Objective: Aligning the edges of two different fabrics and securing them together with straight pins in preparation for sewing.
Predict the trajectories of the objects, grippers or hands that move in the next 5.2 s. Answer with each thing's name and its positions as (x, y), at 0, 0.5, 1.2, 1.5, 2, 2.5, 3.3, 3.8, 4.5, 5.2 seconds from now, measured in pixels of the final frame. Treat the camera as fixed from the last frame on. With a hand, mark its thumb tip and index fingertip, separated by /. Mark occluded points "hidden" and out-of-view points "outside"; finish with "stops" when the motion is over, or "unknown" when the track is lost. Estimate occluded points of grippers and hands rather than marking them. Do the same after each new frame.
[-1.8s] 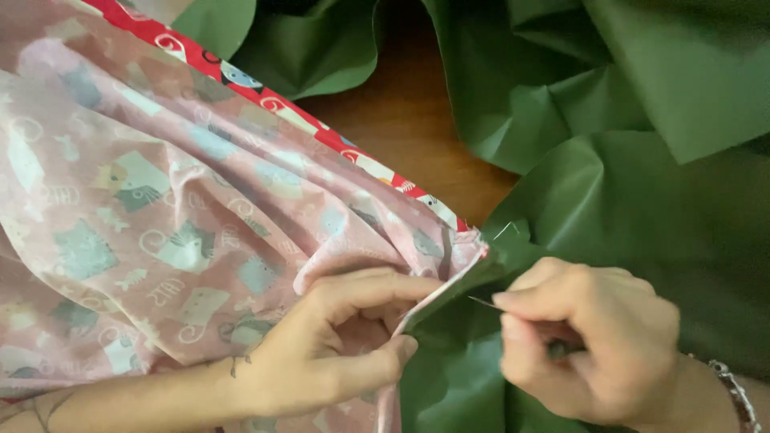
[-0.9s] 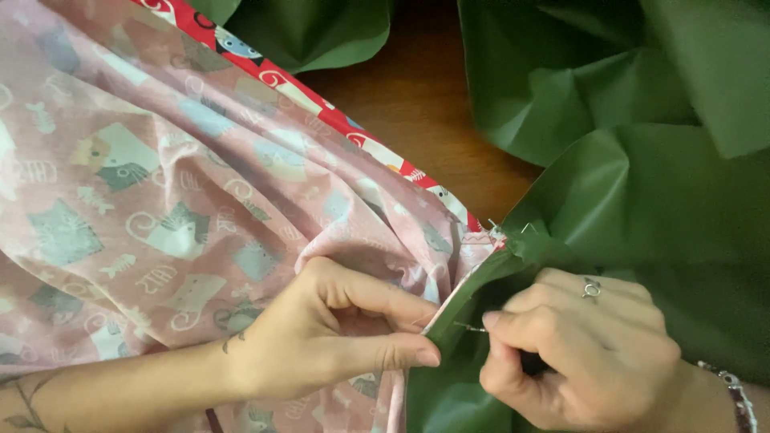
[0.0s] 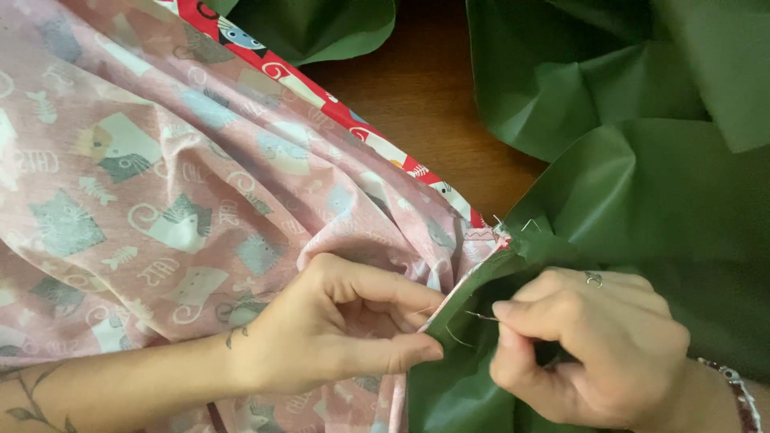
dark green fabric: (614, 198) (613, 199) (610, 198) (611, 199) (612, 201) (609, 201) (610, 201) (610, 202) (613, 201) (631, 207)
red-handled seam ripper: (492, 318) (485, 313) (533, 283) (495, 310) (494, 307) (492, 306) (504, 301) (498, 299) (517, 291) (518, 313)
left hand: (435, 355)/(465, 323) (435, 354)/(467, 324) (434, 354)/(466, 324) (433, 353)/(470, 298) (433, 353)/(473, 295) (435, 352)/(472, 296) (433, 351)/(476, 284) (436, 351)/(474, 283) (434, 347)/(474, 284) (429, 343)/(478, 290)
right hand: (509, 314)/(509, 313) (499, 307)/(495, 305) (539, 313)/(533, 280) (513, 303)/(510, 304) (505, 299)/(505, 303) (502, 312)/(506, 296) (519, 293)/(520, 298) (513, 290)/(512, 297) (531, 307)/(536, 286) (534, 307)/(545, 320)

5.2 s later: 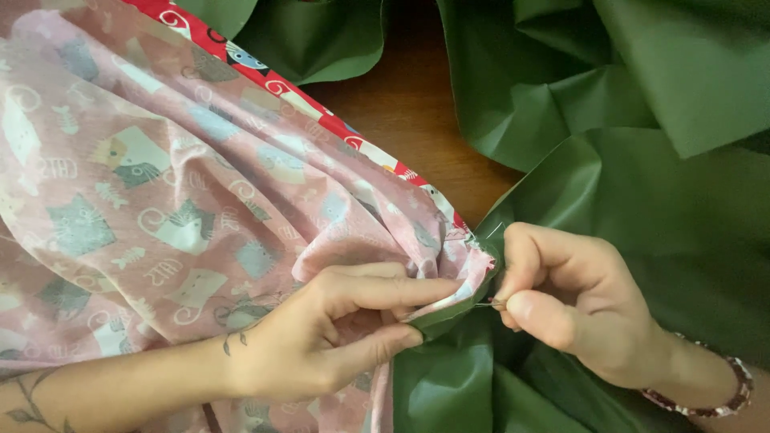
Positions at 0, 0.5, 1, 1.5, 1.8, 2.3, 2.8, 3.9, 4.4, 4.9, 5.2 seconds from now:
pink cat-print fabric with red edge: (202, 210) (201, 213) (204, 208) (204, 208) (204, 208) (204, 208) (204, 208) (218, 219) stops
dark green fabric: (590, 204) (585, 179) (594, 209) (592, 213) (594, 211) (570, 190) (568, 186) (579, 208) (570, 208) stops
red-handled seam ripper: (497, 304) (497, 312) (496, 322) (486, 332) (487, 310) (502, 291) (506, 293) (495, 292) (475, 292) (474, 285) (471, 283)
left hand: (416, 332)/(460, 283) (414, 326)/(453, 273) (443, 308)/(432, 287) (399, 262)/(398, 288) (386, 285)/(395, 321) (260, 317)/(246, 327) (217, 268)/(208, 301) (416, 309)/(444, 263) (417, 312)/(447, 262) (415, 304)/(447, 260) (416, 303)/(446, 260)
right hand: (511, 298)/(521, 311) (601, 261)/(591, 264) (513, 319)/(504, 317) (500, 331)/(489, 325) (501, 308)/(497, 309) (517, 299)/(509, 288) (518, 304)/(510, 288) (481, 283)/(486, 289) (471, 281)/(484, 295) (474, 281)/(486, 291) (472, 275)/(482, 288)

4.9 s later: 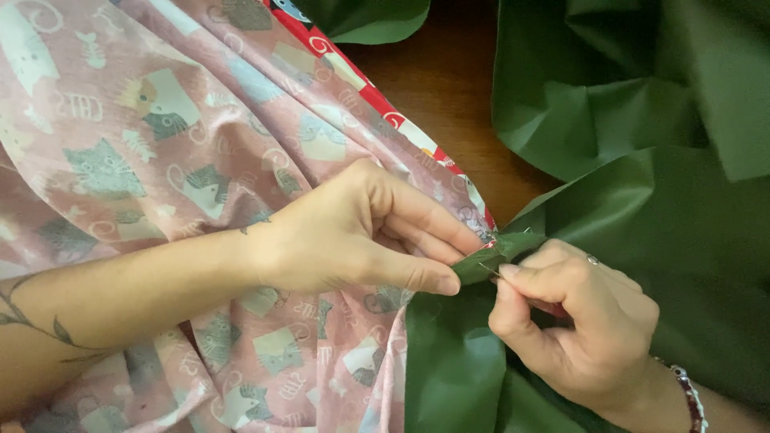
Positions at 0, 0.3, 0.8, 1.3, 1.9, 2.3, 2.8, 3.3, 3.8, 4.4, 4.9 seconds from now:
dark green fabric: (628, 210) (628, 209) (624, 195) (624, 203) (622, 203) (620, 203) (620, 202) (617, 199) (612, 200) stops
red-handled seam ripper: (503, 278) (499, 276) (569, 236) (514, 272) (509, 270) (520, 261) (508, 274) (506, 271) (510, 274) (500, 271) (547, 259)
right hand: (503, 274)/(515, 285) (501, 268)/(511, 282) (556, 260)/(579, 251) (517, 266)/(525, 276) (512, 263)/(523, 276) (518, 269)/(531, 260) (512, 265)/(525, 280) (511, 272)/(523, 267) (513, 267)/(525, 270) (506, 269)/(517, 269) (552, 270)/(566, 253)

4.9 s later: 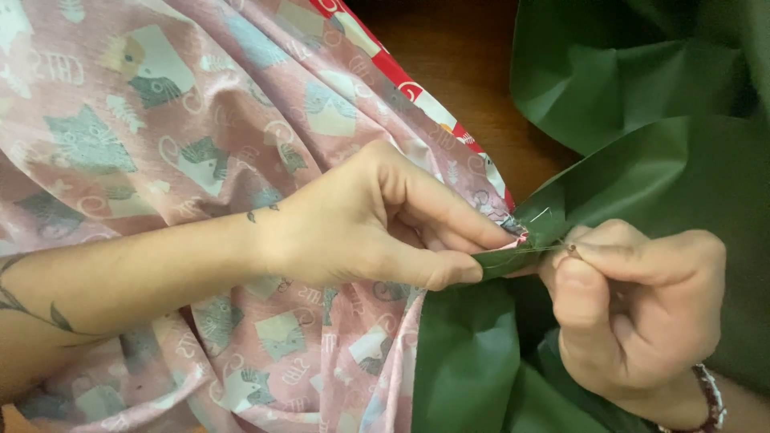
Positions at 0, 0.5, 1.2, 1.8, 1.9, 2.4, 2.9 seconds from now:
dark green fabric: (658, 184) (658, 185) (721, 213) (726, 216) (724, 215) (706, 210) (709, 219)
red-handled seam ripper: (574, 253) (608, 260) (599, 283) (565, 273) (556, 272) (538, 257) (540, 266)
left hand: (469, 274)/(506, 241) (467, 278)/(500, 242) (584, 237)/(585, 246) (506, 190)/(501, 216) (481, 188)/(479, 212) (456, 192)/(428, 220) (515, 216)/(442, 210)
right hand: (579, 264)/(596, 246) (604, 270)/(612, 257) (586, 284)/(608, 278) (557, 271)/(571, 277) (545, 270)/(557, 273) (527, 260)/(541, 263) (528, 266)/(533, 272)

